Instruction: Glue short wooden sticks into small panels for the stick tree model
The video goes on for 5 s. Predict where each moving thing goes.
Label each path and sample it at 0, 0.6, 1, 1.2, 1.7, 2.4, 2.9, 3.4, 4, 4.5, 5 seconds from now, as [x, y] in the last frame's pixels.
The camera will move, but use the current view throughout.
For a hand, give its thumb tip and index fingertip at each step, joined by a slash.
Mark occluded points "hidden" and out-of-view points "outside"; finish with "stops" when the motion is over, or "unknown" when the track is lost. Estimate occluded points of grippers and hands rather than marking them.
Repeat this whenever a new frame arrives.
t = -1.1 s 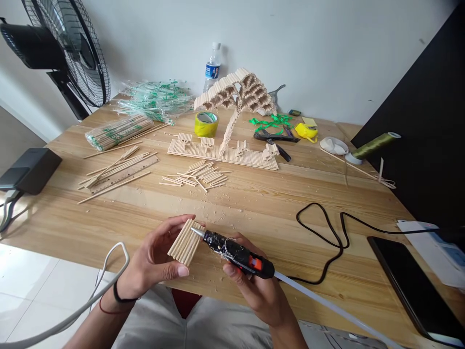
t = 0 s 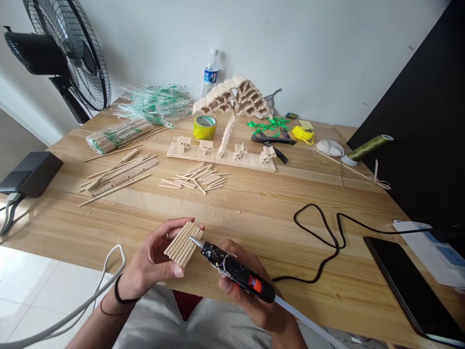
small wooden stick panel: [184, 243] [186, 240] [186, 236] [184, 234] [200, 189] [223, 193] [223, 195] [221, 195] [223, 197] [220, 195] [222, 191]
black hot glue gun: [234, 269] [228, 275] [235, 266] [245, 228] [243, 197] [248, 183] stops
left hand: [183, 271]/[191, 220] [188, 265]/[193, 221] [188, 262]/[192, 219] [187, 256]/[189, 214] [200, 210]/[208, 169] [203, 192]/[218, 177] [214, 188]/[209, 197] [212, 190]/[209, 195] [211, 194]/[207, 201] [206, 193]/[208, 197] [215, 186]/[210, 190]
right hand: [222, 277]/[227, 282] [214, 289]/[218, 281] [218, 280]/[220, 277] [239, 235]/[241, 235] [253, 198]/[246, 198] [232, 182]/[233, 189] [234, 191]/[235, 190] [232, 192]/[233, 195] [236, 193]/[239, 201] [232, 192]/[230, 194] [237, 191]/[237, 197]

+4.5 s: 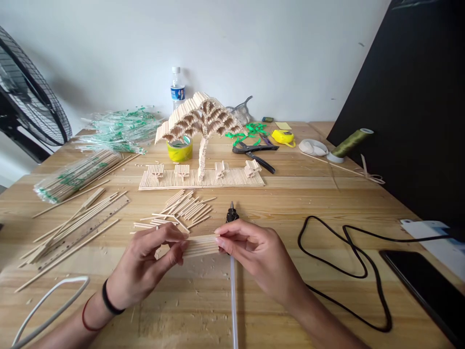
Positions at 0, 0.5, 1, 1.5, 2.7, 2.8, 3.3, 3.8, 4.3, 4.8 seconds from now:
left hand: [183, 245]/[186, 250] [190, 240]/[187, 242] [188, 240]/[185, 247] [188, 242]/[186, 246] [189, 243]/[185, 249] [191, 243]/[184, 252] [184, 248]/[181, 255] [189, 254]/[183, 263] stops
right hand: [216, 238]/[214, 239] [221, 238]/[222, 247] [213, 241]/[214, 243] [215, 241]/[215, 242] [213, 242]/[213, 246] [213, 243]/[214, 246] [211, 244]/[213, 242] [216, 251]/[220, 252] [214, 250]/[220, 244] [216, 245]/[215, 240]

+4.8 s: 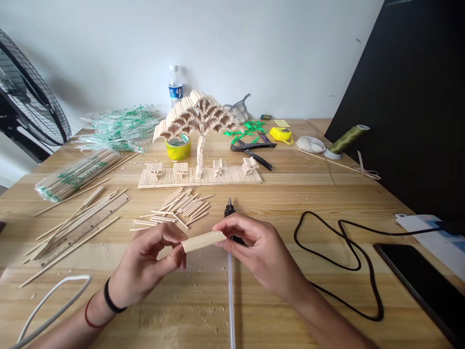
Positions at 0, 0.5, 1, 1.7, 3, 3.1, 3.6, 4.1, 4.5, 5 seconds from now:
small wooden stick panel: [203, 241] [203, 248] [206, 240] [199, 238] [193, 238] [192, 238] [190, 235] [193, 240] [193, 242] [190, 227]
left hand: [184, 250]/[183, 257] [180, 248]/[189, 252] [184, 241]/[195, 234] [186, 239]/[178, 261] [182, 234]/[169, 255] [181, 233]/[168, 253] [176, 230]/[165, 249] [179, 237]/[168, 256] [183, 239]/[166, 257] [172, 224]/[167, 238]
right hand: [214, 240]/[213, 236] [222, 226]/[218, 232] [222, 234]/[226, 231] [216, 230]/[214, 225] [214, 236]/[225, 244] [216, 237]/[230, 246] [218, 237]/[220, 237] [209, 245]/[215, 250] [214, 242]/[217, 259] [210, 243]/[210, 242]

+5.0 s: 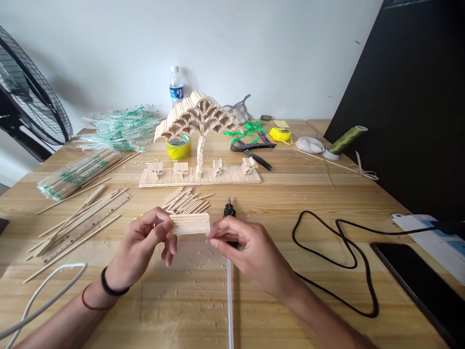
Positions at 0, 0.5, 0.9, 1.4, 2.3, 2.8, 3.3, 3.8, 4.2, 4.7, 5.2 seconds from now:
small wooden stick panel: [190, 224] [192, 225] [199, 234] [198, 237] [200, 246] [198, 244] [197, 239] [202, 239] [199, 243] [196, 237] [192, 230]
left hand: [171, 220]/[167, 235] [172, 222]/[177, 234] [178, 236]/[187, 233] [184, 233]/[186, 230] [191, 240]/[187, 248] [188, 242]/[189, 248] [188, 242]/[186, 247] [189, 254]/[194, 229] [192, 253]/[196, 234] [189, 249]/[191, 233] [186, 238]/[186, 228]
right hand: [209, 240]/[209, 239] [214, 234]/[212, 226] [221, 222]/[217, 237] [210, 234]/[213, 240] [214, 238]/[221, 250] [207, 242]/[212, 243] [210, 240]/[211, 236] [223, 234]/[219, 246] [221, 236]/[208, 237] [238, 220]/[227, 217] [249, 235]/[240, 225]

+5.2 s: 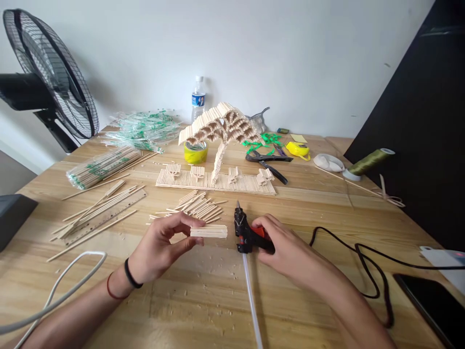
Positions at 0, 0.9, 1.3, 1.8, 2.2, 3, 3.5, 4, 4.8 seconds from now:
small wooden stick panel: [209, 232] [202, 234] [201, 235] [202, 235] [201, 234] [201, 235] [201, 235] [200, 234] [199, 230]
black hot glue gun: [245, 231] [245, 256] [240, 254] [242, 253] [245, 251] [244, 252] [245, 252] [246, 250] [249, 247]
right hand: [262, 245]/[253, 234] [231, 263]/[236, 236] [228, 262]/[230, 242] [231, 263]/[237, 235] [232, 260]/[232, 244] [231, 258]/[236, 239] [231, 255]/[228, 248] [231, 259]/[229, 247] [230, 249]/[234, 260]

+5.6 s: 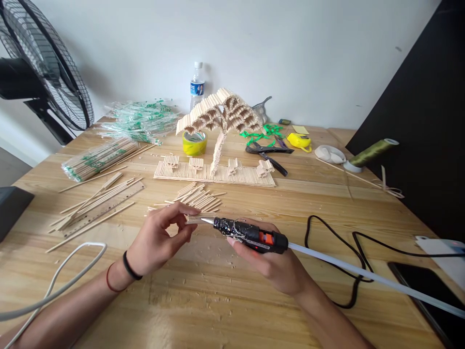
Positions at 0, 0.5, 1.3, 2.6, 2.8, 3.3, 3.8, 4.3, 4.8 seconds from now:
small wooden stick panel: [198, 219] [197, 218] [196, 217] [195, 213] [196, 213] [194, 210] [197, 213] [202, 220] [213, 234]
black hot glue gun: [248, 234] [249, 233] [250, 231] [252, 226] [252, 227] [253, 223] [241, 220] [234, 213] [235, 210]
left hand: [194, 225]/[199, 216] [194, 223]/[199, 215] [194, 221]/[197, 213] [189, 218]/[193, 210] [190, 218]/[193, 211] [189, 217]/[191, 209] [196, 218]/[193, 206] [196, 220]/[199, 213] [204, 237]/[214, 228]
right hand: [229, 237]/[238, 249] [229, 236]/[236, 248] [231, 234]/[235, 245] [233, 230]/[244, 241] [234, 230]/[244, 240] [236, 227]/[245, 238] [239, 225]/[239, 223] [245, 220]/[237, 207] [227, 242]/[228, 235]

